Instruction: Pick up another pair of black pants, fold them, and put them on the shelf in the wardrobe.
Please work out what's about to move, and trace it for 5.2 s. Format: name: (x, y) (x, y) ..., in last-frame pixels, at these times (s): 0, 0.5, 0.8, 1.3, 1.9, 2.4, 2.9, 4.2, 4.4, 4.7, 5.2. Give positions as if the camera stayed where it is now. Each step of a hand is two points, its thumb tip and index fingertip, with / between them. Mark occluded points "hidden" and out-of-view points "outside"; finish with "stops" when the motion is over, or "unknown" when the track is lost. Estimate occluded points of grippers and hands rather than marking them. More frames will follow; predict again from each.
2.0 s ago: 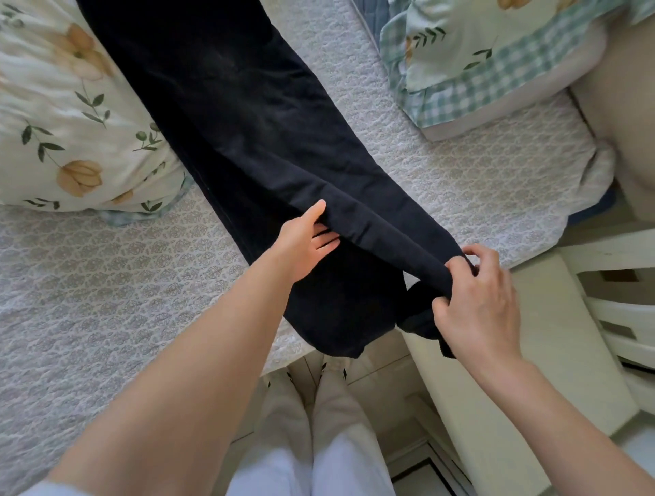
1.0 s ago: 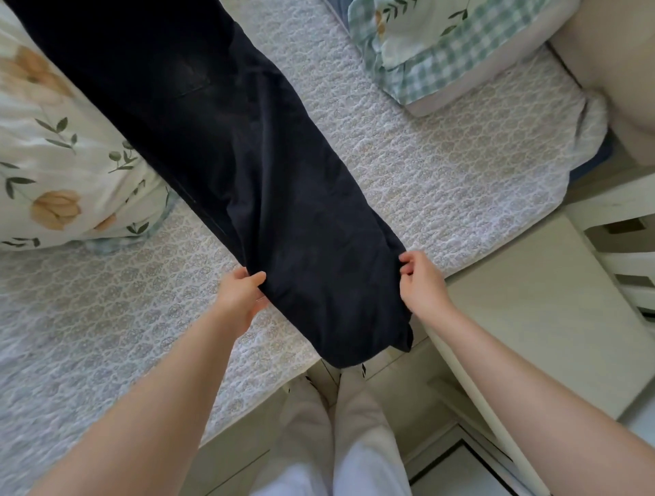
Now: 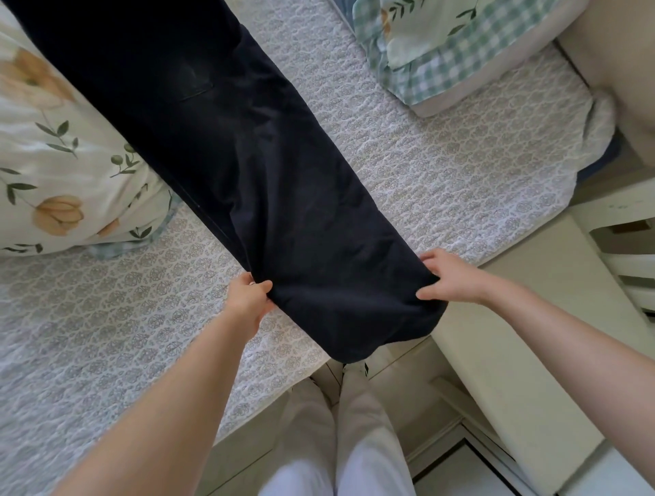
black pants with elastic waistband: (246, 143) (245, 150) (244, 148) (248, 145) (245, 140) (221, 124) (174, 65) (221, 102) (230, 107) (234, 106) (227, 124)
left hand: (269, 285)/(271, 273) (268, 286)/(269, 271) (270, 288)/(270, 274) (233, 210)/(229, 217) (188, 192)/(186, 181) (55, 11)/(51, 28) outside (208, 69)/(227, 25) (200, 83)/(210, 48) (216, 57)/(217, 36) (237, 66)/(220, 69)
right hand: (418, 296)/(409, 284) (437, 325)/(422, 322) (499, 305)/(504, 305) (353, 183)/(354, 180) (299, 118)/(302, 111) outside outside (243, 25)/(252, 55) (275, 16)/(274, 37) (259, 26)/(272, 40) (254, 108)/(228, 88)

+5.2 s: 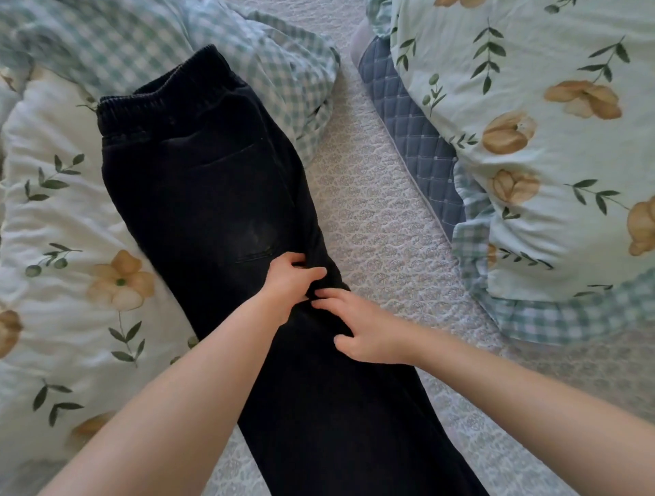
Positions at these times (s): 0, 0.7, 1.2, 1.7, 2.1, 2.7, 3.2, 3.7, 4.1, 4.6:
black pants with elastic waistband: (302, 332) (294, 339) (296, 328) (304, 353) (303, 367) (326, 411) (344, 425) (356, 457) (363, 466) (362, 462)
left hand: (325, 268)/(305, 256) (286, 280)/(276, 266) (278, 342)/(292, 298) outside/(278, 468) outside outside outside outside outside outside
right hand: (338, 333)/(312, 298) (348, 275)/(339, 271) (333, 334)/(343, 302) (421, 477)/(426, 443) outside outside outside outside outside outside

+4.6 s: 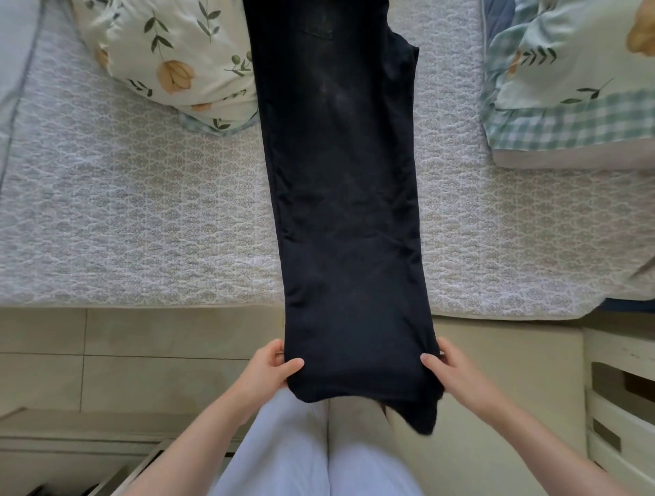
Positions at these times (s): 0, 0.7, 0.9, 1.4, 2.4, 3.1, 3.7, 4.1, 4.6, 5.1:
black pants with elastic waistband: (340, 159) (336, 106) (337, 106) (334, 96) (339, 92) (362, 227) (346, 166) (346, 167) (349, 172) (348, 173)
left hand: (300, 364)/(300, 352) (285, 237)/(285, 232) (284, 242)/(298, 224) (301, 257)/(305, 254) (285, 303)/(297, 271) (241, 394)/(241, 406) (286, 141)/(286, 147) (313, 229)/(312, 224) (308, 251)/(311, 248) (300, 222)/(295, 180)
right hand: (423, 358)/(416, 355) (429, 215)/(427, 217) (407, 234)/(406, 231) (405, 249)/(410, 239) (437, 276)/(426, 249) (496, 387)/(474, 374) (440, 119)/(435, 139) (408, 205)/(410, 212) (412, 243)/(403, 228) (443, 226)/(439, 225)

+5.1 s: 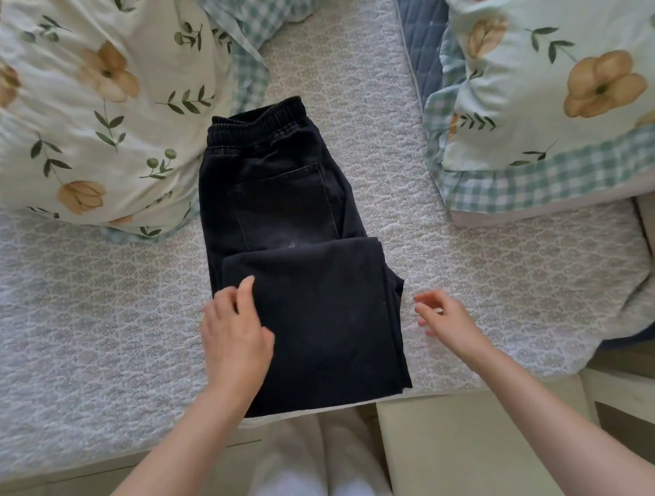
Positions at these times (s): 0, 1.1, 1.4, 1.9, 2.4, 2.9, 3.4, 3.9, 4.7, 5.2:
black pants with elastic waistband: (302, 266) (283, 270) (289, 283) (297, 269) (291, 263) (290, 264) (290, 261) (306, 326) (289, 251) (292, 260)
left hand: (257, 335)/(243, 288) (315, 355)/(303, 360) (344, 278)/(335, 270) (293, 266)/(271, 264) (253, 270)/(237, 267) (197, 316)/(255, 301) (219, 300)/(265, 287) (242, 373)/(273, 355) (221, 291)/(227, 282) (230, 306)/(237, 298)
right hand: (416, 304)/(412, 300) (338, 301)/(339, 290) (350, 245)/(330, 282) (362, 292)/(352, 311) (365, 291)/(363, 314) (394, 268)/(334, 286) (369, 263)/(320, 279) (377, 348)/(337, 343) (383, 266)/(386, 290) (389, 265)/(386, 287)

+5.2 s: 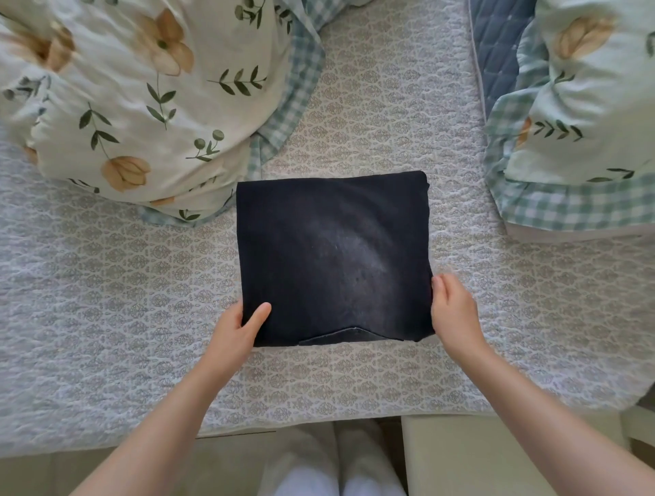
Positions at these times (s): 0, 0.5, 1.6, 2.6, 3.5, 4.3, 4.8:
black pants with elastic waistband: (336, 260) (334, 259) outside hidden hidden hidden hidden
left hand: (268, 302)/(275, 294) (277, 255)/(272, 251) outside unknown
right hand: (438, 276)/(435, 298) (389, 245)/(406, 245) (237, 372)/(258, 351) unknown

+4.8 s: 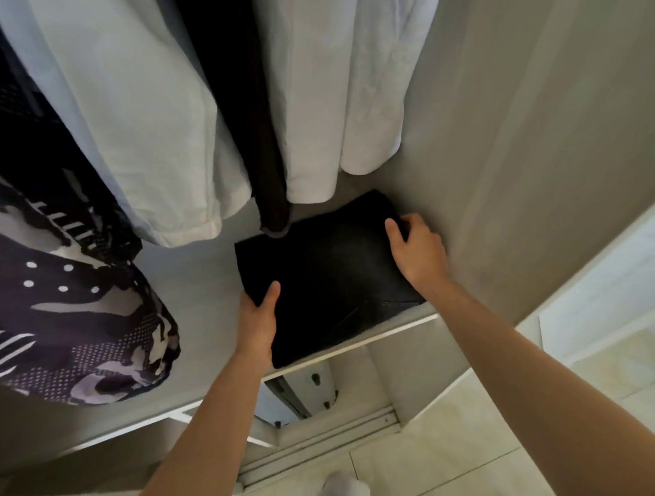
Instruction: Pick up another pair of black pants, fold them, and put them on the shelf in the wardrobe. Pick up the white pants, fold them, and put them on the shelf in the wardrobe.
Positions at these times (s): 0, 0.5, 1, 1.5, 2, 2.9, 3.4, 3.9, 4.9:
black pants with elastic waistband: (330, 276) (332, 267) (327, 270) (325, 271) (326, 272) (343, 291) (343, 291) hidden hidden
left hand: (281, 279)/(263, 272) (272, 260)/(258, 250) (287, 280)/(267, 258) (289, 284)/(270, 263) (289, 299)/(272, 271) (446, 437)/(446, 426) outside outside outside
right hand: (391, 218)/(402, 221) (389, 213)/(399, 216) (373, 251)/(375, 229) (369, 258)/(376, 230) (380, 278)/(381, 248) (486, 490)/(488, 462) outside outside outside

